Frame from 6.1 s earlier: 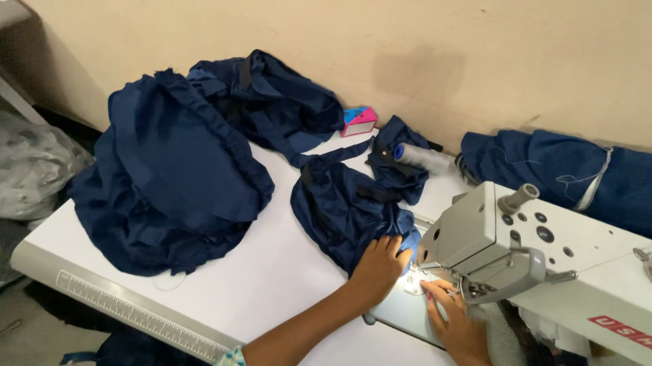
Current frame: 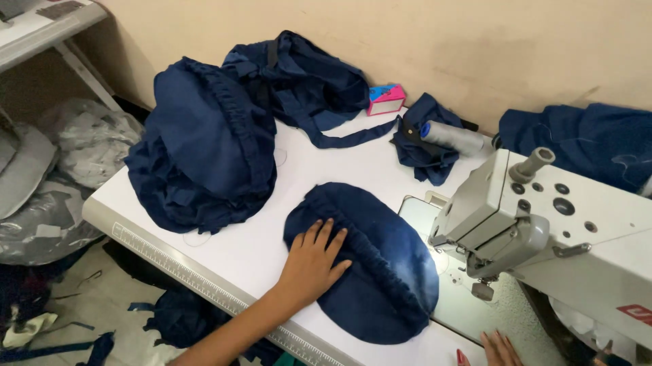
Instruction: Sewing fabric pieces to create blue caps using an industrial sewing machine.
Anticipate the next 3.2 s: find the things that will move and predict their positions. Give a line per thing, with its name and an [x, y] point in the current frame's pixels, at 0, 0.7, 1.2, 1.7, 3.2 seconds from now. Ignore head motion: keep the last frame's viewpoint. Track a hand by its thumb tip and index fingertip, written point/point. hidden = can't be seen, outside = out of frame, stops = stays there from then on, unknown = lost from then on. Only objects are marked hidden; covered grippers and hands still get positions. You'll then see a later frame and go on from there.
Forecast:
oval navy panel with ruffled band: [362, 262] [363, 272] [357, 283] [357, 274] [354, 268]
left hand: [352, 267]/[347, 233] [307, 217]/[298, 209] [295, 222]/[288, 220] [368, 291]/[369, 250] [354, 175]/[348, 146]

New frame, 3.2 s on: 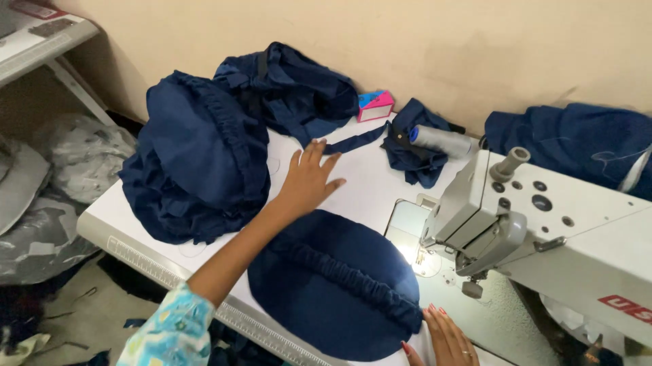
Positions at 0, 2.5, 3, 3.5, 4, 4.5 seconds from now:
navy cap piece with tie and black strip: [293, 89] hidden outside [290, 310] [292, 297] [288, 301]
left hand: [341, 183]/[335, 154] [361, 358]/[374, 315] outside [388, 271]/[388, 257] [400, 273]/[399, 263] [394, 286]/[399, 267]

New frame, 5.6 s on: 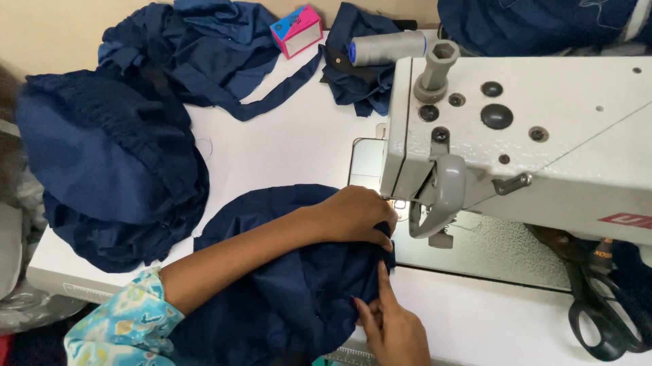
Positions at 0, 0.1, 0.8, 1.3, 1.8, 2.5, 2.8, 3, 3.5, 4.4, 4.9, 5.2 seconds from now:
oval navy panel with ruffled band: [280, 203] [280, 203] [280, 203] [280, 203] [276, 188] [284, 150] [283, 147] [286, 149] [273, 154] [285, 156] [266, 241] [266, 241]
navy cap piece with tie and black strip: [280, 295] [280, 295] [269, 266] [281, 271] [282, 255] [288, 221] [287, 220] [292, 220] [295, 217] [295, 221] [302, 233] [304, 211]
left hand: [388, 253]/[382, 235] [389, 252]/[382, 234] [377, 303]/[393, 268] [372, 274]/[387, 253] [374, 249]/[381, 230] [378, 214]/[381, 200] [378, 213]/[384, 204] [380, 216]/[384, 209] [384, 211]/[385, 203] [387, 207]/[388, 201] [301, 313]/[293, 250] [232, 272]/[244, 249]
right hand: [361, 305]/[385, 259] [360, 305]/[384, 257] [370, 310]/[387, 285] [370, 307]/[392, 258] [379, 281]/[396, 232] [388, 255]/[405, 211] [392, 254]/[408, 212] [395, 253]/[411, 212] [404, 236]/[414, 203] [406, 235]/[418, 202] [415, 237]/[423, 204] [413, 245]/[423, 208]

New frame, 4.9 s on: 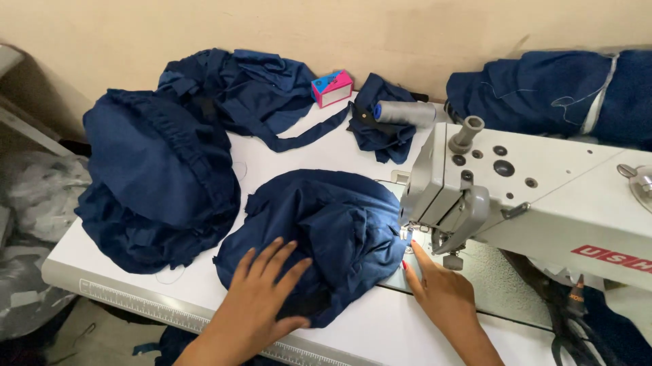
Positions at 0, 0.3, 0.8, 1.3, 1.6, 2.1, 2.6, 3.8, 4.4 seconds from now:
navy cap piece with tie and black strip: [316, 249] [316, 233] [311, 182] [309, 185] [310, 185] [307, 190] [301, 195] stops
left hand: [305, 323]/[307, 263] [243, 280]/[257, 260] [268, 210]/[277, 192] [372, 244]/[375, 228] [376, 259]/[385, 243] [386, 261]/[385, 260] [387, 257]/[386, 256] [386, 261]/[394, 244] [385, 261]/[394, 242]
right hand: [407, 271]/[415, 243] [406, 277]/[416, 246] [337, 308]/[367, 265] [339, 309]/[357, 270] [342, 308]/[360, 277] [342, 308]/[355, 286] [352, 301]/[361, 288] [481, 259]/[518, 244] [494, 257]/[528, 244]

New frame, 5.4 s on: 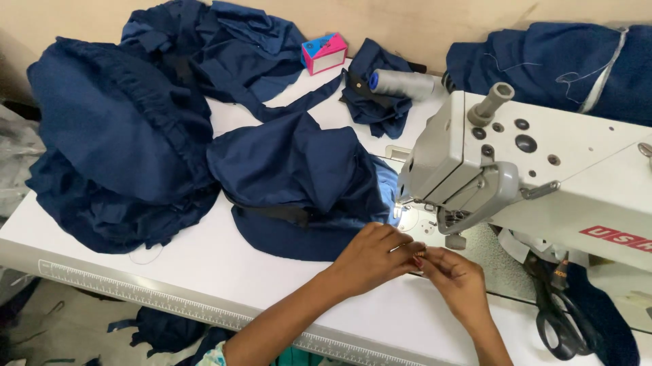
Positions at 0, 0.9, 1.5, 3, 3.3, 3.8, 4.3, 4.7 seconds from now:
small black and orange label: [419, 256] [406, 237] [410, 252] [420, 249] [414, 256] [415, 248] [389, 232] [388, 227]
left hand: [416, 270]/[420, 248] [407, 242]/[410, 233] [407, 247]/[415, 242] [407, 240]/[412, 233] [412, 247]/[415, 242] [405, 243]/[405, 232] [350, 233]/[359, 212] [363, 231]/[373, 210]
right hand: [424, 264]/[421, 253] [458, 252]/[470, 233] [422, 261]/[419, 257] [433, 260]/[434, 252] [433, 263]/[429, 256] [426, 261]/[425, 252] [404, 249]/[399, 237] [404, 242]/[395, 228]

